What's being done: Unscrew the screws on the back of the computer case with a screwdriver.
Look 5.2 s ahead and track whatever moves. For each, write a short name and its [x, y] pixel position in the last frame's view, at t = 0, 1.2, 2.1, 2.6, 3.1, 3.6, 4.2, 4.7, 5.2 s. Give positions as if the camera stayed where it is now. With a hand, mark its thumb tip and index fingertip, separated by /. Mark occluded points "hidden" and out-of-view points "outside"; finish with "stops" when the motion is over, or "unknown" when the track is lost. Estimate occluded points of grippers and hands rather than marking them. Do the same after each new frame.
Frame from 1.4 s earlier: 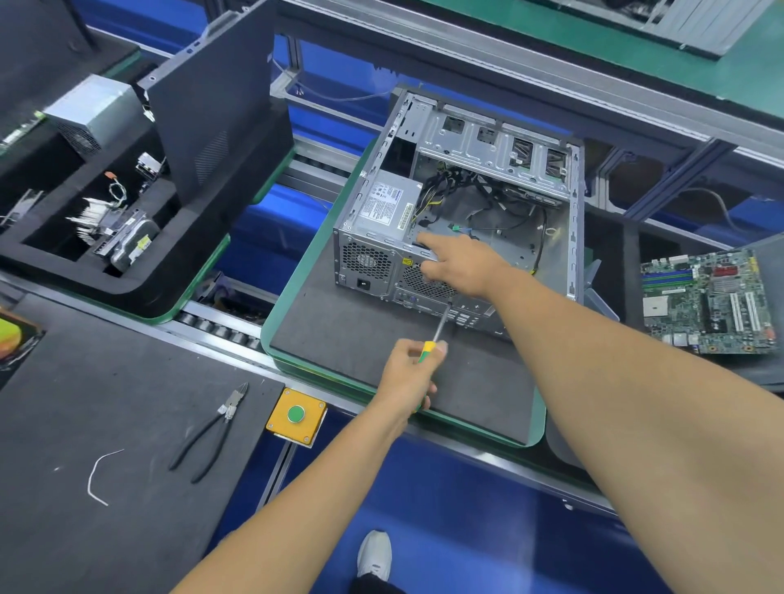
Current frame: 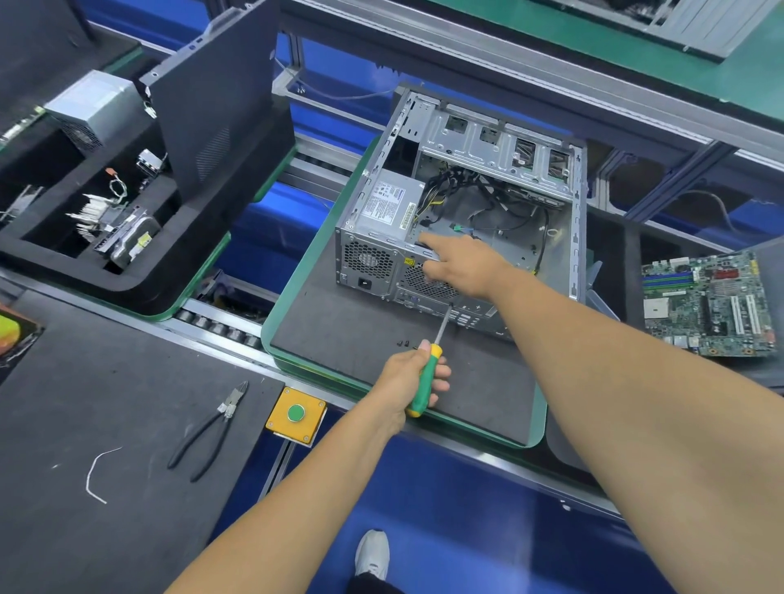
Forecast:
green and yellow screwdriver: [431, 361] [436, 360] [438, 357] [436, 366] [448, 375] [469, 374] hidden hidden [350, 265]
left hand: [427, 340]/[445, 363] [456, 352]/[432, 358] [454, 338]/[444, 342] [433, 333]/[443, 321] [451, 309]/[450, 314] [454, 314]/[459, 319] [414, 334]/[400, 343] [360, 260]/[356, 274] [348, 279]/[349, 273]

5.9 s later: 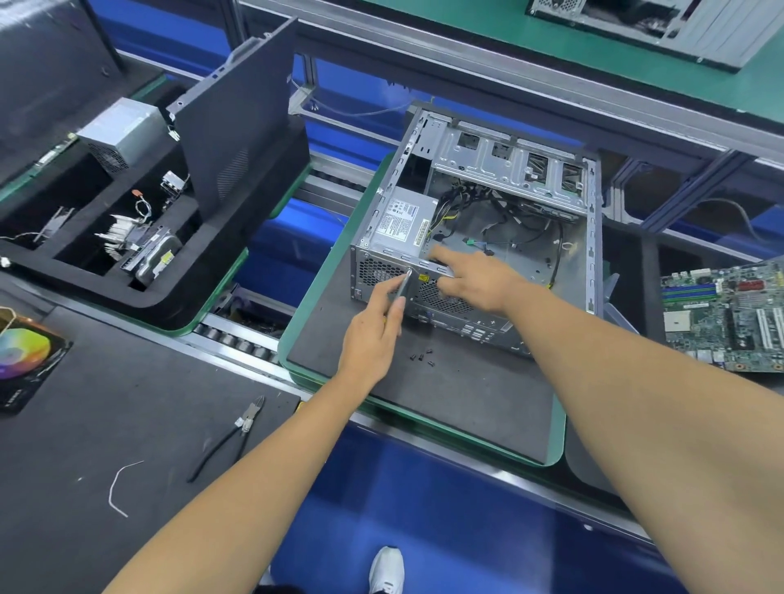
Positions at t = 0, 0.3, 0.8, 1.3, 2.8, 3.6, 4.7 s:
green and yellow screwdriver: [402, 287] [386, 298] [327, 356] [327, 355] [326, 344] [390, 321] [390, 329]
black case fan: hidden hidden [471, 258] [602, 245] [597, 403] hidden hidden
left hand: [398, 300]/[404, 279] [381, 308]/[381, 305] [378, 340]/[387, 327] [374, 324]/[370, 322] [382, 315]/[376, 315] [385, 324]/[379, 320] [402, 294]/[408, 277]
right hand: [442, 282]/[422, 260] [447, 255]/[435, 267] [497, 231]/[476, 244] [617, 245]/[608, 241] [614, 367]/[606, 370] [420, 283]/[397, 228] [435, 284]/[397, 228]

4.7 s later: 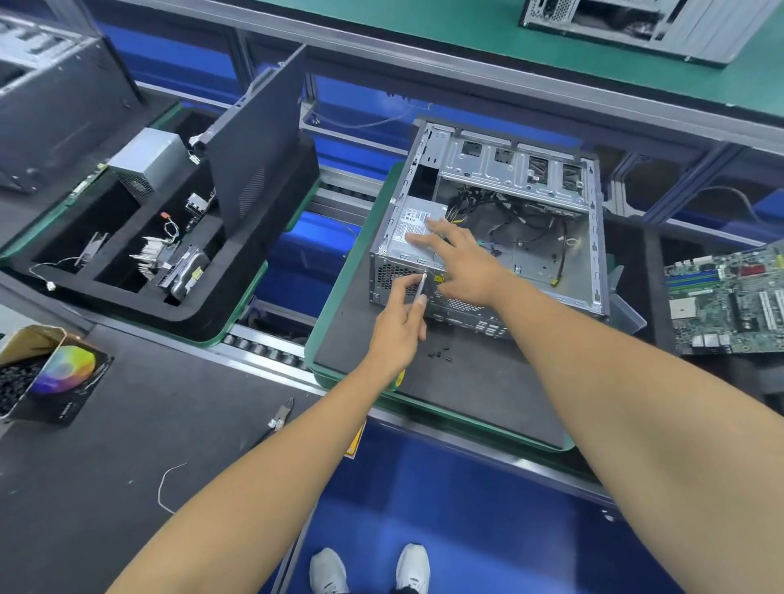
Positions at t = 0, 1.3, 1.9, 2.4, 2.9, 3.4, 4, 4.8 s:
left hand: [420, 295]/[424, 279] [428, 283]/[421, 299] [420, 282]/[428, 304] [435, 288]/[421, 297] [427, 279]/[439, 294] [423, 279]/[428, 293] [422, 285]/[429, 293] [424, 307]/[416, 317]
right hand: [449, 284]/[411, 234] [450, 281]/[411, 233] [450, 282]/[412, 234] [448, 282]/[410, 232] [444, 284]/[411, 234] [451, 283]/[424, 225] [411, 363]/[374, 379] [403, 358]/[387, 363]

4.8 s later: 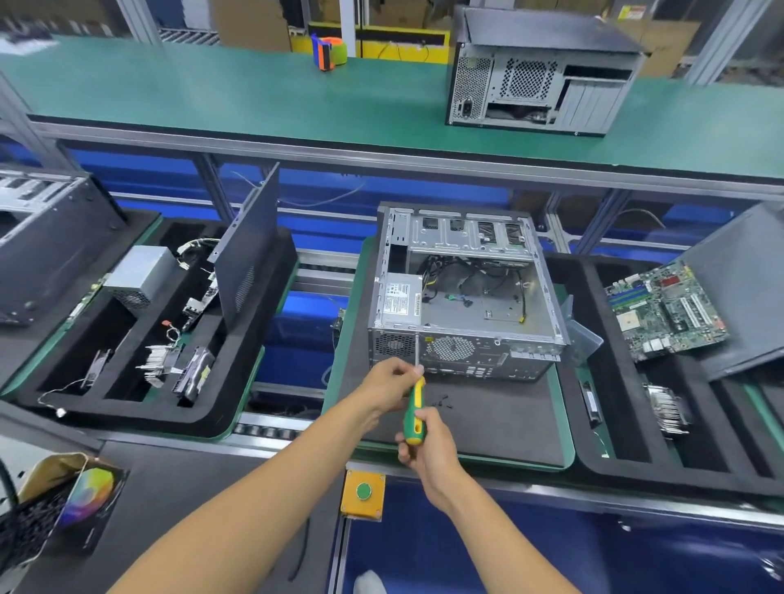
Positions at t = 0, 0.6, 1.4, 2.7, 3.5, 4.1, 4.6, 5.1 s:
green and yellow screwdriver: [416, 394] [420, 393] [416, 387] [411, 387] [419, 392] [417, 393] [415, 404] [407, 417]
left hand: [424, 368]/[418, 377] [423, 388]/[420, 378] [433, 387]/[421, 375] [426, 382]/[413, 369] [422, 338]/[429, 347] [423, 339]/[425, 346] [400, 353]/[404, 355] [379, 397]/[373, 393]
right hand: [415, 415]/[401, 422] [420, 414]/[411, 421] [408, 409]/[401, 405] [398, 411]/[397, 411] [420, 399]/[403, 404] [416, 395]/[401, 400] [406, 414]/[406, 413] [398, 427]/[399, 428]

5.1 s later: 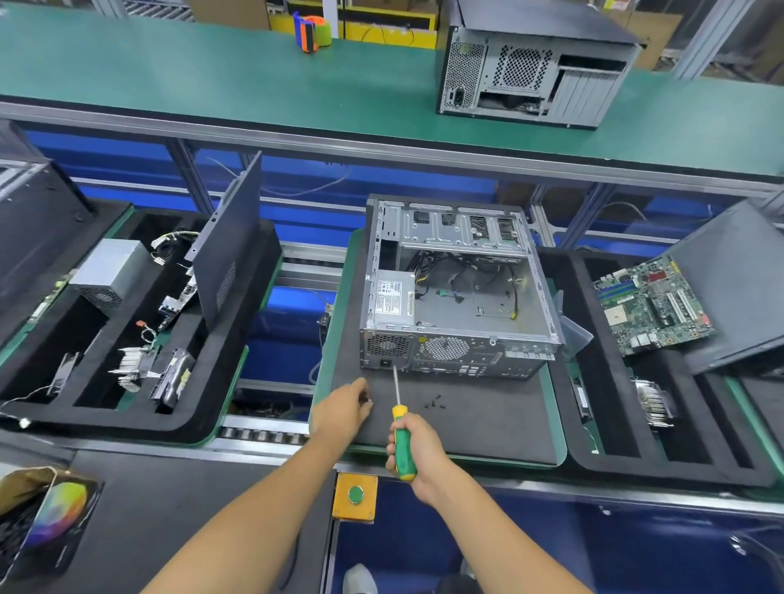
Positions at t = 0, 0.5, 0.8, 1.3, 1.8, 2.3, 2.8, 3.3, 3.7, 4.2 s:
green and yellow screwdriver: [401, 420] [382, 408] [375, 398] [376, 392] stops
left hand: [370, 398]/[364, 394] [373, 358]/[377, 361] [377, 352]/[377, 342] [378, 347]/[379, 342] [382, 352]/[372, 357] [372, 348]/[384, 353] [387, 356]/[371, 355] [377, 350]/[379, 355] [379, 358]/[371, 356] [387, 356]/[375, 349]
right hand: [392, 431]/[393, 432] [375, 417]/[377, 417] [370, 403]/[369, 406] [367, 397]/[366, 396] [365, 393]/[366, 398] [364, 399]/[354, 405] [358, 400]/[358, 404] [369, 395]/[348, 403] [366, 395]/[348, 402] [362, 397]/[365, 397]

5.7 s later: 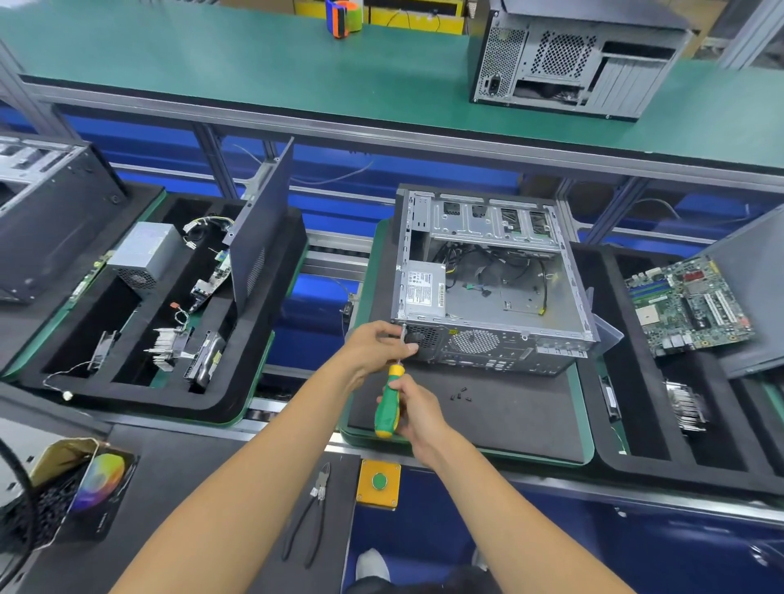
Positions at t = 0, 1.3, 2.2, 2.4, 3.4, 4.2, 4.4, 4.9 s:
green and yellow screwdriver: [394, 378] [400, 381] [399, 379] [404, 385] [422, 420] [408, 402] [405, 399] [400, 399]
left hand: [417, 347]/[404, 336] [406, 348]/[409, 337] [405, 324]/[412, 333] [406, 331]/[411, 337] [401, 390]/[390, 389] [391, 368]/[390, 369] [399, 370]/[395, 365] [400, 374]/[395, 365]
right hand: [388, 385]/[382, 386] [401, 388]/[379, 395] [401, 385]/[389, 387] [406, 391]/[398, 397] [424, 421]/[415, 435] [408, 406]/[403, 413] [405, 402]/[400, 407] [403, 404]/[397, 410]

